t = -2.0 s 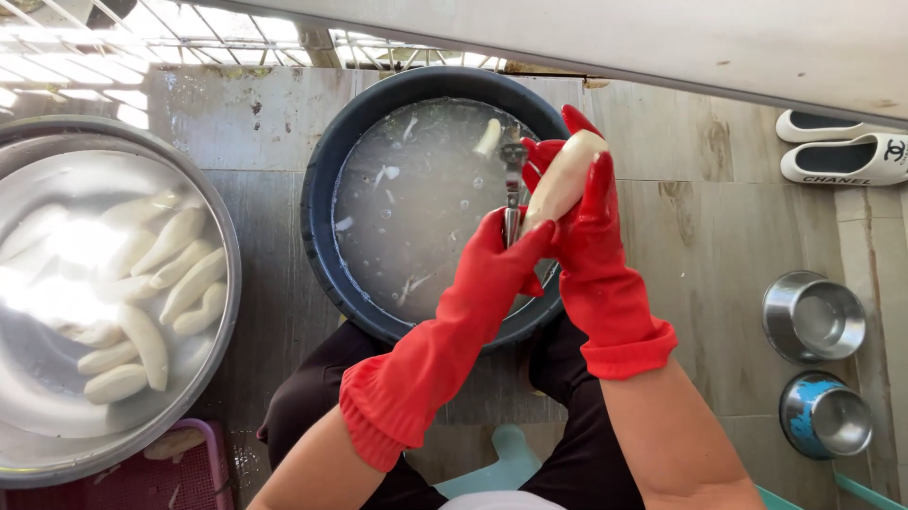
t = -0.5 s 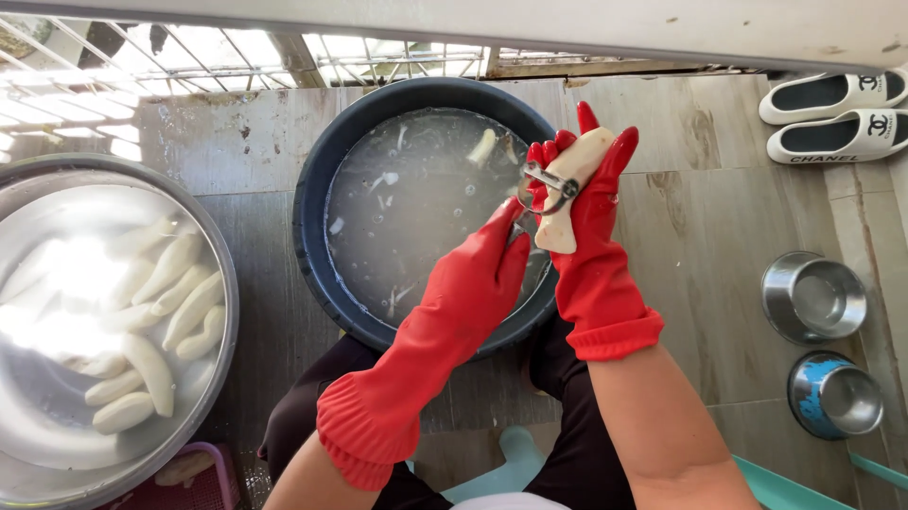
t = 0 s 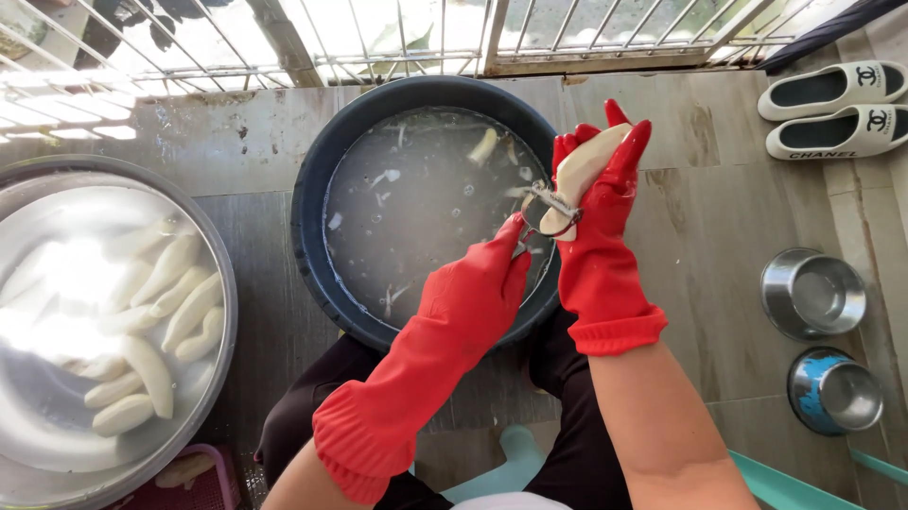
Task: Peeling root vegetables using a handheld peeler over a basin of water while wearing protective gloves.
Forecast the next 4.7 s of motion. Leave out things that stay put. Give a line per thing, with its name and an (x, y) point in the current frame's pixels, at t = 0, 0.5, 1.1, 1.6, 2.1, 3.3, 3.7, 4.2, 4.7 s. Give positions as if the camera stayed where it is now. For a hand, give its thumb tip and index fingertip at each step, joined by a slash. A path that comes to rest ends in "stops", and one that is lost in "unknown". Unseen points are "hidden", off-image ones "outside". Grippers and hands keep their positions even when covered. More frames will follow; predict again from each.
metal Y-shaped peeler: (531, 227) (541, 237) (511, 194) (514, 199) (468, 221) (486, 200) (521, 209) (515, 207) (493, 210)
curved white root vegetable: (579, 177) (593, 181) (544, 186) (555, 170) (581, 165) (572, 177) (530, 190) (540, 193) (547, 188)
left hand: (519, 262)/(517, 219) (526, 270)/(528, 232) (545, 235)/(503, 200) (507, 233)/(498, 190) (468, 249)/(463, 213) (502, 231)/(484, 206) (528, 240)/(505, 204) (509, 231)/(498, 187) (494, 229)/(486, 191)
right hand: (636, 152)/(618, 111) (654, 148)/(615, 117) (581, 145)/(540, 114) (581, 137)/(534, 134) (598, 122)/(586, 118) (608, 125)/(572, 115) (574, 144)/(504, 166) (577, 167)/(541, 143) (545, 184)/(551, 166)

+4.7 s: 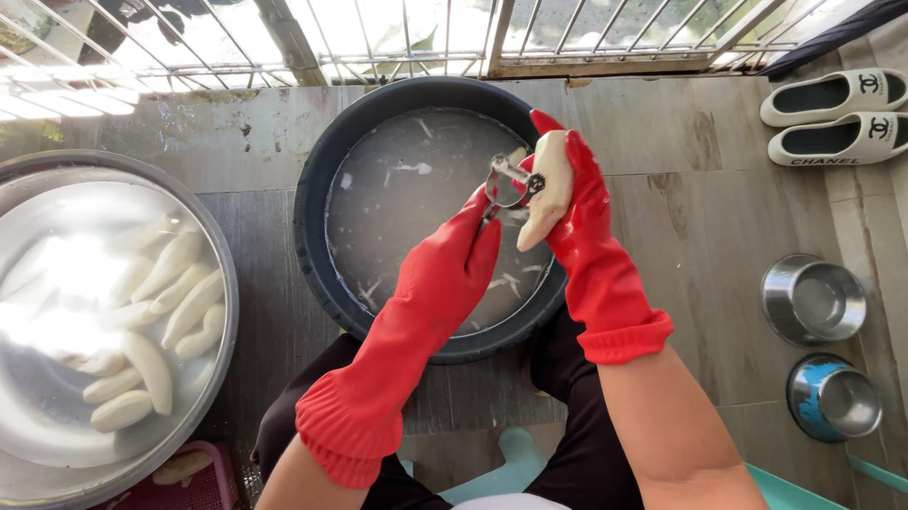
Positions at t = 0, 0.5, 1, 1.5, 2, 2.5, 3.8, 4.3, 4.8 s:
metal Y-shaped peeler: (497, 205) (505, 209) (465, 207) (485, 234) (505, 218) (500, 204) (500, 217) stops
curved white root vegetable: (549, 188) (535, 198) (577, 170) (604, 166) (592, 176) (569, 175) (561, 183) (557, 181) (555, 186)
left hand: (498, 225)/(490, 187) (501, 230)/(487, 196) (464, 230)/(460, 200) (482, 258)/(482, 218) (495, 242)/(498, 197) (495, 231)/(490, 185) (497, 242)/(511, 213) (488, 252)/(492, 205) (486, 249)/(482, 201)
right hand: (547, 184)/(553, 166) (553, 196)/(549, 179) (614, 139)/(576, 122) (642, 147)/(614, 119) (610, 137)/(593, 111) (602, 134)/(567, 122) (569, 164)/(556, 151) (534, 227)/(566, 214) (553, 203)/(577, 197)

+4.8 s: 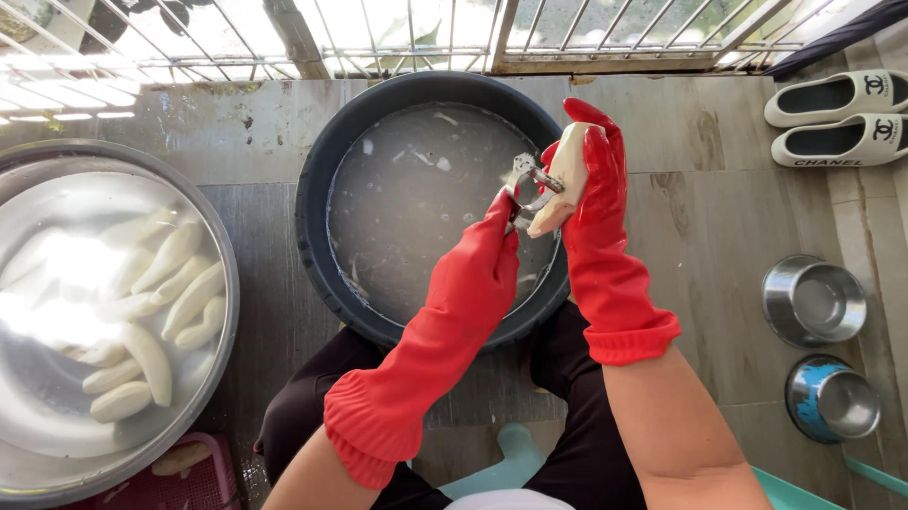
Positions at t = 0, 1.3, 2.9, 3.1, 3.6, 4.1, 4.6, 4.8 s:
metal Y-shaped peeler: (516, 205) (525, 186) (505, 200) (508, 201) (521, 197) (482, 172) (490, 187) (494, 182)
curved white root vegetable: (566, 178) (574, 146) (560, 171) (571, 165) (566, 166) (558, 168) (539, 171) (546, 170)
left hand: (505, 238)/(502, 190) (529, 220)/(514, 179) (502, 226)/(505, 188) (494, 235)/(503, 186) (490, 254)/(507, 192) (504, 204)/(482, 163) (507, 202)/(503, 182) (505, 199)/(502, 177)
right hand: (565, 196)/(588, 190) (586, 129)/(565, 104) (633, 156)/(622, 133) (609, 124)/(587, 120) (593, 129)/(589, 120) (655, 172)/(655, 163) (607, 171)/(596, 138) (602, 164)/(582, 136)

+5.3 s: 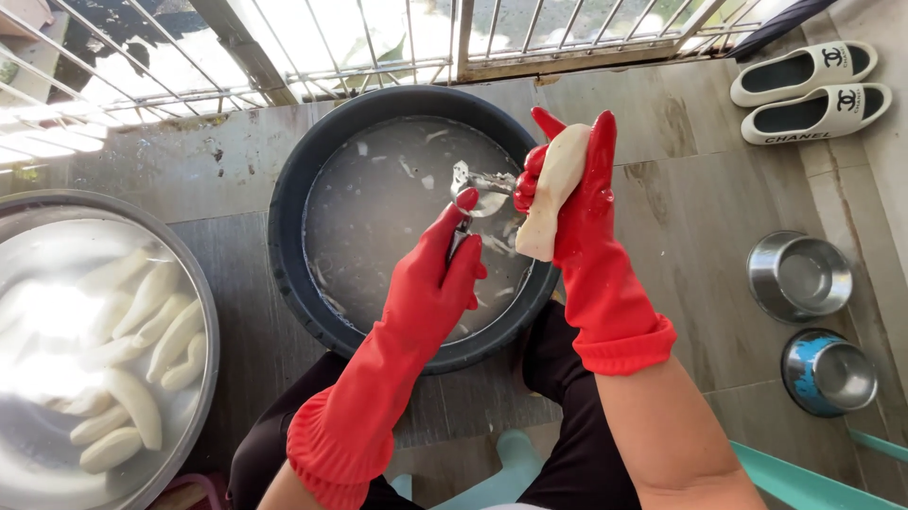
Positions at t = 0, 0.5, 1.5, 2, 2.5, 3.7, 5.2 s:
metal Y-shaped peeler: (470, 215) (496, 223) (489, 234) (476, 245) (465, 254) (421, 247) (375, 217)
curved white root vegetable: (555, 187) (522, 197) (557, 172) (576, 160) (579, 161) (469, 275) (482, 277)
left hand: (469, 243)/(466, 200) (484, 247)/(494, 236) (488, 249)/(496, 249) (484, 253)/(487, 243) (466, 259)/(464, 246) (413, 218)/(386, 256) (362, 188)/(346, 226)
right hand: (610, 128)/(544, 143) (619, 161)/(579, 153) (602, 119)/(563, 117) (608, 118)/(567, 189) (553, 143)/(555, 154) (449, 299)/(444, 253) (460, 246)/(430, 242)

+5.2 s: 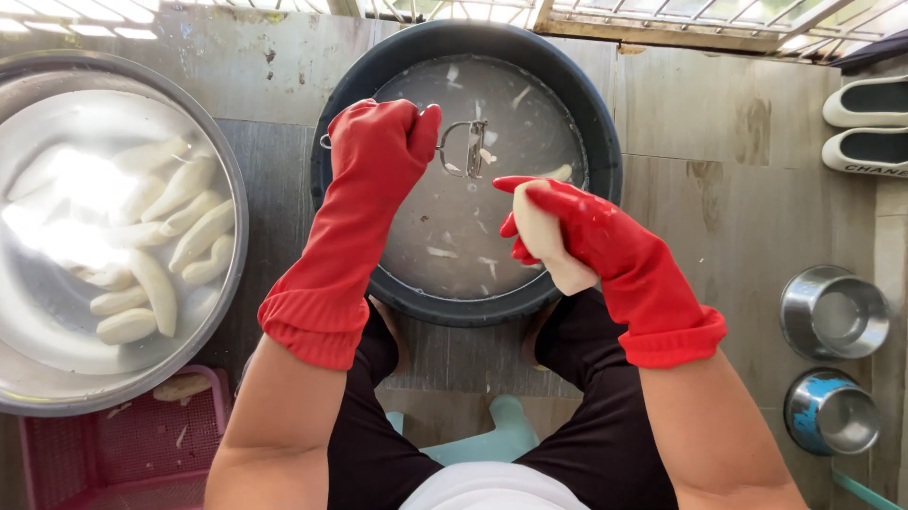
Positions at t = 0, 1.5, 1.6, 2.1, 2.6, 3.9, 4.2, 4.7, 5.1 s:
metal Y-shaped peeler: (440, 149) (405, 186) (401, 225) (396, 214) (410, 161) (407, 186) (399, 164) (418, 201) (385, 195)
curved white root vegetable: (543, 237) (534, 240) (521, 250) (501, 233) (453, 202) (445, 209) (437, 200) (444, 205) (458, 206)
left hand: (434, 114)/(407, 152) (404, 200)/(395, 217) (393, 230)/(387, 240) (392, 233)/(394, 219) (426, 167)/(425, 165) (419, 189)/(416, 194) (407, 170)/(408, 178) (410, 203)/(408, 210) (379, 200)/(373, 204)
right hand: (531, 198)/(493, 188) (513, 206)/(509, 209) (501, 217)/(507, 212) (486, 254)/(491, 235) (451, 217)/(463, 203) (435, 218)/(451, 205) (422, 210)/(442, 187) (441, 219)/(454, 190) (448, 222)/(458, 194)

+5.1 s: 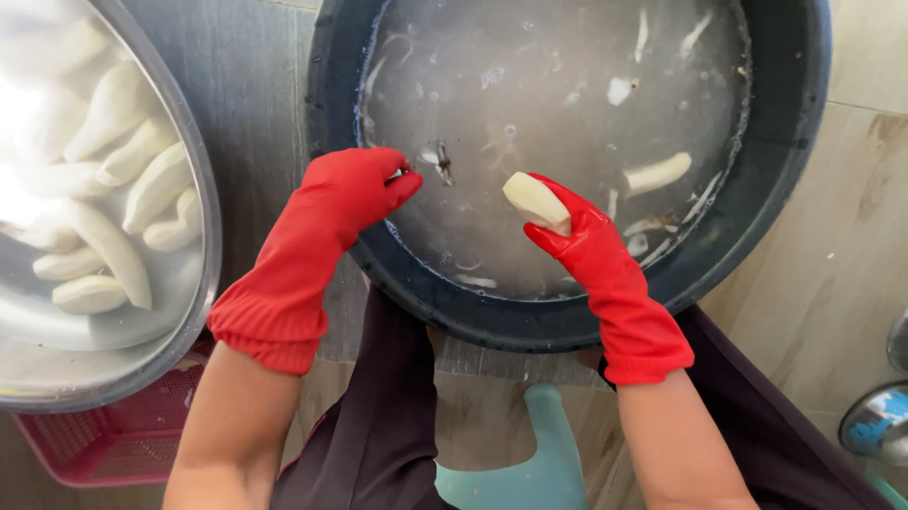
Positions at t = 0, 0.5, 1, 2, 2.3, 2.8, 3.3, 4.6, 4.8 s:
metal Y-shaped peeler: (423, 167) (438, 175) (455, 145) (454, 136) (473, 178) (466, 170) (459, 194) (470, 148) (507, 155)
curved white root vegetable: (536, 201) (523, 199) (514, 193) (519, 208) (521, 205) (519, 213) (548, 184) (533, 187) (515, 201)
left hand: (414, 179)/(403, 176) (430, 195)/(428, 194) (490, 181)/(470, 146) (454, 147)/(463, 147) (466, 172)/(438, 196) (468, 174)/(416, 188) (460, 212)/(452, 197) (496, 190)/(480, 161) (534, 209)/(517, 174)
right hand: (518, 228)/(536, 178) (528, 217)/(547, 191) (524, 210)/(507, 210) (534, 199)/(516, 216) (515, 226)/(509, 218) (518, 242)/(507, 227) (543, 188)/(527, 175) (511, 202)/(530, 185) (511, 210)/(535, 174)

